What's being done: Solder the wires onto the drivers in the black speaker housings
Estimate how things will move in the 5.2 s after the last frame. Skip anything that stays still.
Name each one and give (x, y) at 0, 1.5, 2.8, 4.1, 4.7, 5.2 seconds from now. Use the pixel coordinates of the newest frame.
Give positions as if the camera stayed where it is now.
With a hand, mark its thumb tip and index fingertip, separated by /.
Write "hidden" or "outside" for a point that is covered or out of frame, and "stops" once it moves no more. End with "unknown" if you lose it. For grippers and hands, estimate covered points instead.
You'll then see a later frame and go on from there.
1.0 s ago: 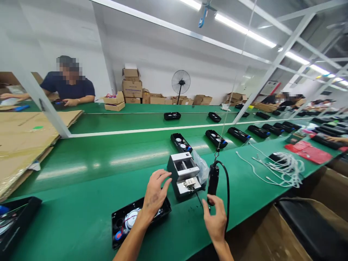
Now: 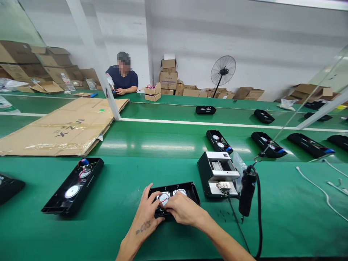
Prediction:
black electric screwdriver: (247, 192) (247, 192) (247, 192) (247, 195) (198, 198) (205, 202)
black speaker housing with two drivers: (174, 200) (171, 190) (172, 199) (176, 195) stops
left hand: (157, 215)/(161, 208) (162, 197)/(156, 188) (157, 210)/(163, 210) (164, 205)/(164, 208) (168, 209)/(170, 209) (168, 208)/(172, 208)
right hand: (169, 210)/(164, 213) (166, 199)/(165, 191) (243, 191)/(254, 189) (228, 190)/(232, 182) (177, 200)/(182, 192) unknown

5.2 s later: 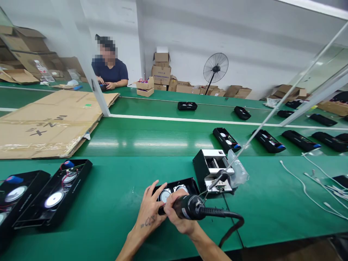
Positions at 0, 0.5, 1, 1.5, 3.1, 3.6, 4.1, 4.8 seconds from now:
black electric screwdriver: (205, 203) (212, 207) (252, 215) (257, 223) (223, 200) (223, 199) (222, 197) (262, 185)
left hand: (164, 208)/(168, 208) (159, 206)/(159, 203) (176, 237)/(178, 234) (194, 229)/(193, 232) (175, 204)/(176, 208) (176, 205)/(176, 208) (173, 205)/(175, 202) (145, 208)/(148, 202)

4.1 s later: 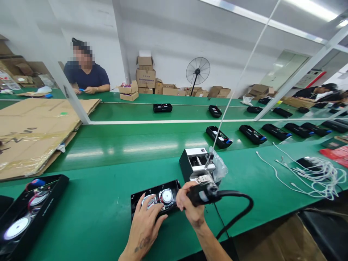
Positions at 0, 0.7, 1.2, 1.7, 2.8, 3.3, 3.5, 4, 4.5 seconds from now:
black electric screwdriver: (200, 194) (226, 178) stops
black speaker housing with two drivers: (157, 200) (157, 202) (138, 151) (130, 140) (143, 140) stops
left hand: (160, 210)/(162, 206) (133, 218)/(135, 211) (134, 162)/(129, 162) (128, 145)/(122, 144) (196, 201)/(200, 201) (196, 206)/(200, 211) (197, 210)/(200, 212) (191, 155)/(194, 157) (157, 194)/(163, 190)
right hand: (188, 191)/(191, 189) (222, 187)/(234, 181) (197, 207)/(192, 196) (202, 207)/(198, 199) (205, 202)/(201, 204) (204, 209)/(199, 208) unknown

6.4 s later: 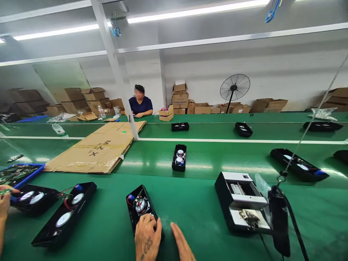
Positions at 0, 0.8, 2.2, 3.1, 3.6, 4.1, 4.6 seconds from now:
black speaker housing with two drivers: (144, 213) (181, 222) (197, 220) (198, 218) (196, 210) (196, 205) (197, 205)
left hand: (159, 219)/(160, 228) (158, 220)/(159, 209) (180, 243)/(182, 239) (184, 244)/(188, 234) (183, 230)/(177, 220) (186, 228)/(178, 218) (185, 228)/(179, 222)
right hand: (167, 248)/(164, 225) (213, 248)/(196, 224) (195, 243)/(185, 244) (192, 242)/(183, 235) (186, 229)/(181, 214) (184, 226)/(181, 212) (186, 227)/(182, 216)

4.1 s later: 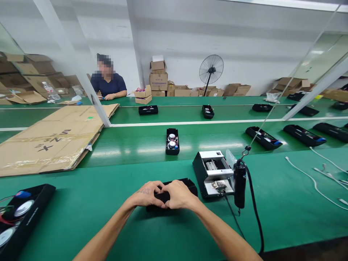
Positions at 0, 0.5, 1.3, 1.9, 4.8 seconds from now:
black electric screwdriver: (240, 185) (240, 185) (255, 197) (252, 183) hidden
black speaker housing with two drivers: (172, 194) (173, 195) (171, 205) (176, 201) (166, 196)
left hand: (166, 209)/(158, 201) (165, 208)/(159, 205) (165, 219)/(162, 218) (172, 218)/(167, 213) (159, 205)/(156, 204)
right hand: (164, 207)/(161, 195) (166, 207)/(162, 198) (243, 188)/(250, 190) (231, 174)/(238, 174) unknown

